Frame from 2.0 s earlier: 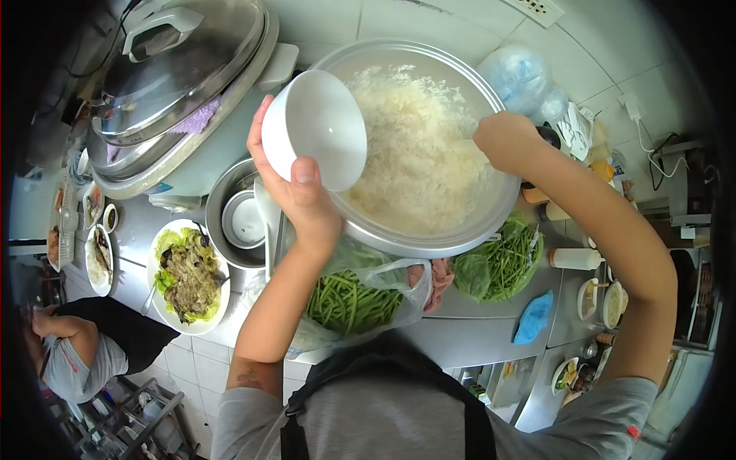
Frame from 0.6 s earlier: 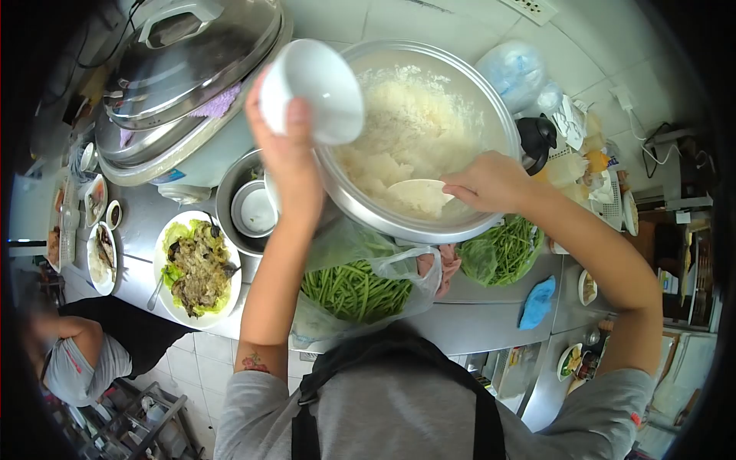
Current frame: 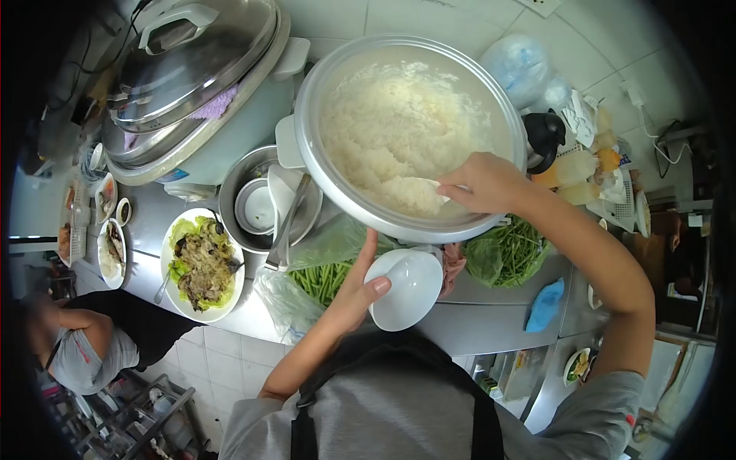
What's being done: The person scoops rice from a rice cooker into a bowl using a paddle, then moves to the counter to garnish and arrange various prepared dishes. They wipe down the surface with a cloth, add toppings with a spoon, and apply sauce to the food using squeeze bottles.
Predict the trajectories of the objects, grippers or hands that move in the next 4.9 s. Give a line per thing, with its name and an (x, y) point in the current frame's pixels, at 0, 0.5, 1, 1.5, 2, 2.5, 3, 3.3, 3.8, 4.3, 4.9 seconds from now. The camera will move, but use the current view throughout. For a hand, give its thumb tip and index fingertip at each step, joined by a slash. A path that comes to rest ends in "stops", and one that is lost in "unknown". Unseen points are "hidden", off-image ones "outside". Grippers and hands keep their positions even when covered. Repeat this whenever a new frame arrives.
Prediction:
small round white rice bowl: (404, 289) (396, 282) (340, 279) (259, 167) (435, 117) (429, 123) (433, 134) (412, 139) (391, 298) (420, 311) (362, 311)
white plastic rice paddle: (423, 192) (419, 190) (406, 162) (404, 167) (480, 78) (473, 91) (462, 116) (559, 59) (518, 216) (502, 200) (462, 142)
left hand: (387, 278)/(374, 231) (378, 269)/(371, 235) (303, 268)/(324, 224) (225, 168)/(227, 129) (384, 72)/(433, 86) (372, 70)/(432, 85) (374, 75)/(435, 98) (337, 98)/(416, 100) (382, 244)/(423, 245) (457, 275)/(458, 278) (321, 287)/(363, 260)
right hand: (448, 191)/(448, 191) (439, 187)/(437, 187) (431, 159)/(434, 170) (435, 156)/(431, 165) (530, 73)/(522, 58) (537, 112)/(516, 95) (531, 120)/(507, 95) (599, 118)/(590, 85) (536, 250)/(500, 238) (490, 235)/(501, 214) (483, 173)/(479, 154)

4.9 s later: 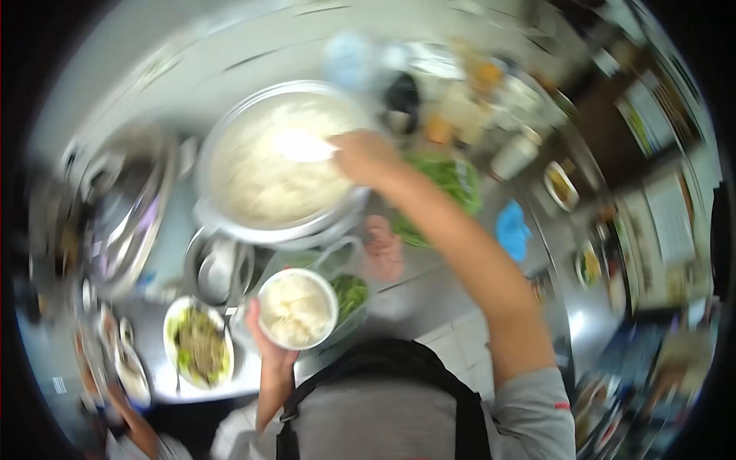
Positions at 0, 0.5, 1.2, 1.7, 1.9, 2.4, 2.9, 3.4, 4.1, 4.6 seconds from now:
small round white rice bowl: (297, 308) (279, 282) (251, 265) (253, 271) (242, 264) (243, 260) (240, 261) (234, 258) (220, 251) (223, 254)
white plastic rice paddle: (308, 146) (247, 154) (226, 181) (237, 183) (248, 178) (240, 169) (261, 154) (251, 185) (261, 193) (267, 196)
left hand: (248, 299)/(283, 271) (231, 279)/(252, 247) (205, 270)/(222, 244) (206, 270)/(232, 240) (199, 265)/(226, 233) (195, 263)/(228, 229) (195, 263)/(226, 231) (190, 258)/(220, 228) (180, 256)/(217, 227) (182, 256)/(218, 229)
right hand: (336, 156)/(330, 146) (280, 143)/(263, 147) (243, 158)/(227, 169) (256, 168)/(243, 171) (272, 152)/(257, 155) (260, 156)/(253, 156) (278, 146)/(268, 142) (269, 178)/(264, 174) (272, 187)/(286, 191) (277, 191)/(289, 197)

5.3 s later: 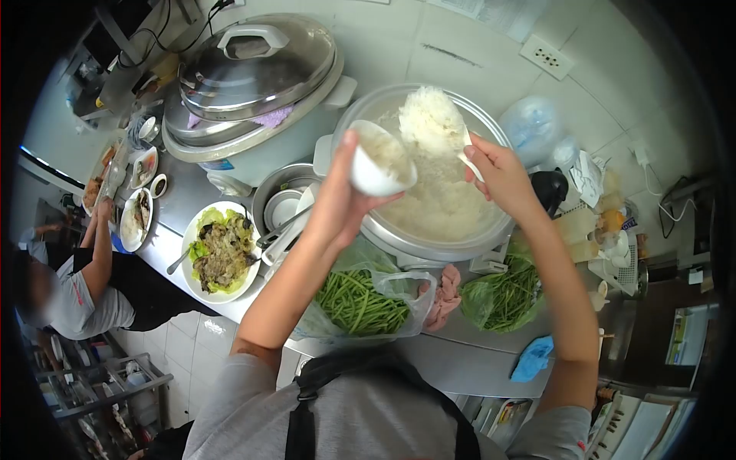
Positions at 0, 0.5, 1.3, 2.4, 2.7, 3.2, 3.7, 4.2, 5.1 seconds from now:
small round white rice bowl: (381, 160) (438, 145) (423, 138) (419, 128) (428, 133) (406, 137) (419, 148) (411, 156) (405, 152)
white plastic rice paddle: (446, 136) (462, 134) (474, 123) (500, 161) (469, 165) (489, 135) (483, 152) (441, 158) (457, 178)
left hand: (350, 132)/(380, 136) (424, 105)/(442, 117) (395, 106)/(424, 115) (386, 97)/(418, 102) (403, 119)/(409, 99) (375, 118)/(403, 107) (383, 119)/(415, 118) (387, 120)/(422, 125) (381, 113)/(418, 127)
right hand: (466, 151)/(459, 135) (483, 211)/(476, 157) (494, 178)/(489, 136) (491, 190)/(486, 170) (462, 199)/(456, 173) (478, 190)/(493, 146) (473, 205)/(488, 164) (498, 204)/(490, 156) (495, 219)/(487, 182)

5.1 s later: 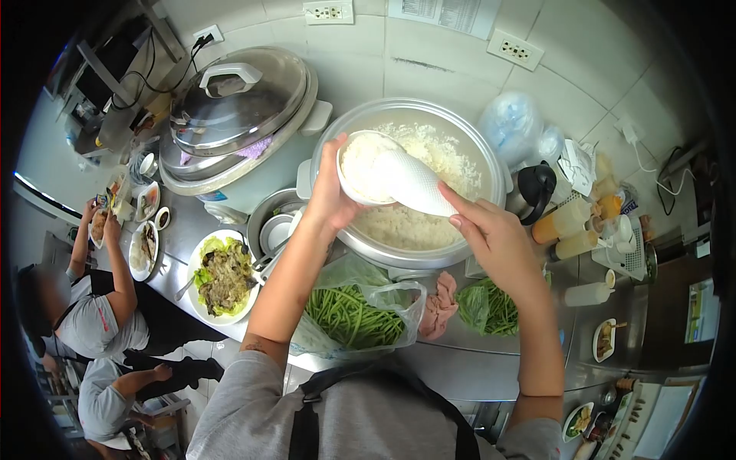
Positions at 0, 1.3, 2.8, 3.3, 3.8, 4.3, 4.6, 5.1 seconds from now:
small round white rice bowl: (370, 168) (387, 164) (327, 215) (282, 263) (186, 299) (144, 326) (147, 319) (190, 299)
white plastic rice paddle: (416, 186) (413, 170) (437, 170) (335, 236) (299, 233) stops
steel rice cooker lid with white handle: (237, 101) (237, 101) (237, 101) (237, 101) (237, 101) (231, 106) (240, 90) (396, 176)
left hand: (341, 135)/(382, 142) (351, 139)/(373, 132) (271, 208)/(310, 181) (228, 240)/(275, 218) (149, 291)/(182, 272) (125, 325)/(140, 295) (125, 312)/(142, 283) (155, 281)/(199, 266)
right hand: (460, 221)/(447, 186) (419, 215)/(432, 174) (423, 251)/(434, 208) (344, 356)/(329, 308) (289, 242)/(302, 234) (231, 84)/(239, 59) (244, 52)/(247, 37) (434, 158)/(426, 130)

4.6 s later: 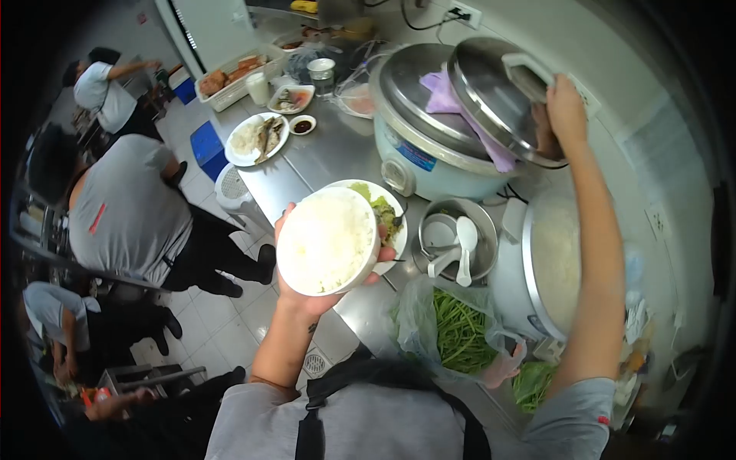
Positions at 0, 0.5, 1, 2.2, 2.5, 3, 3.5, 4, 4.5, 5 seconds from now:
small round white rice bowl: (328, 242) (431, 265) (485, 298) (565, 449) (557, 451) (566, 423) (549, 438) (554, 453) (567, 457) (586, 445)
steel rice cooker lid with white handle: (509, 101) (566, 260) (573, 267) (582, 269) stops
blue cleaning cloth: (544, 445) (544, 445) (544, 445) outside outside (460, 459) outside outside stops
square white dish of brown stew: (568, 458) (568, 458) (568, 458) (568, 458) (568, 458) (568, 458) (568, 458) (567, 457) outside outside
left hand: (285, 207)/(361, 199) (403, 217)/(470, 243) (483, 263)/(502, 268) (579, 439)/(577, 445) (573, 440)/(569, 447) (579, 414)/(577, 420) (564, 428)/(559, 434) (568, 444)/(564, 448) (580, 451)/(576, 449) (593, 432)/(591, 431)
right hand: (550, 88)/(555, 78) (603, 272)/(611, 252) (596, 288)/(617, 274) outside outside outside outside outside outside outside

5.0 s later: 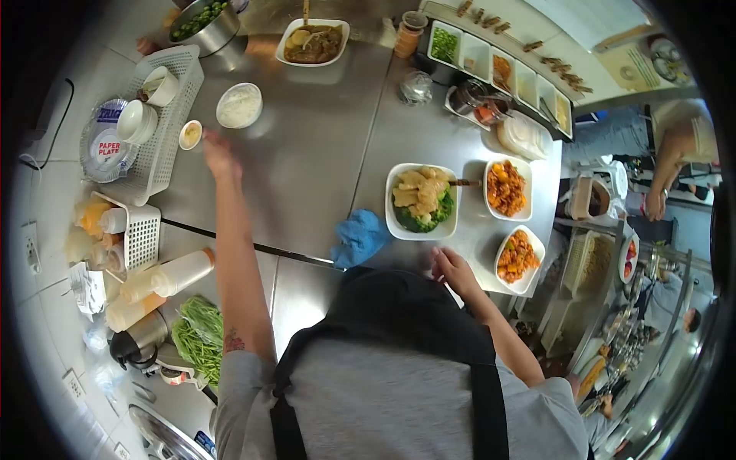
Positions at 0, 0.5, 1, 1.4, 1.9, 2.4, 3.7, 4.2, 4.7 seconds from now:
blue cleaning cloth: (360, 238) (369, 242) (313, 256) stops
square white dish of broccoli and fried pieces: (421, 201) (368, 159) (293, 117) stops
printed paper order ticket: hidden hidden hidden hidden hidden (267, 195) (278, 196) (61, 160) hidden
left hand: (206, 136)/(213, 127) (356, 253)/(350, 235) (258, 211)/(231, 177) (165, 90)/(158, 92) unknown
right hand: (433, 250)/(429, 259) (407, 163)/(400, 150) (325, 103)/(321, 100) (317, 234)/(308, 225) (314, 248)/(309, 243) (322, 191)/(320, 185) (296, 200)/(293, 199) (338, 202)/(332, 189) (364, 188)/(354, 188)

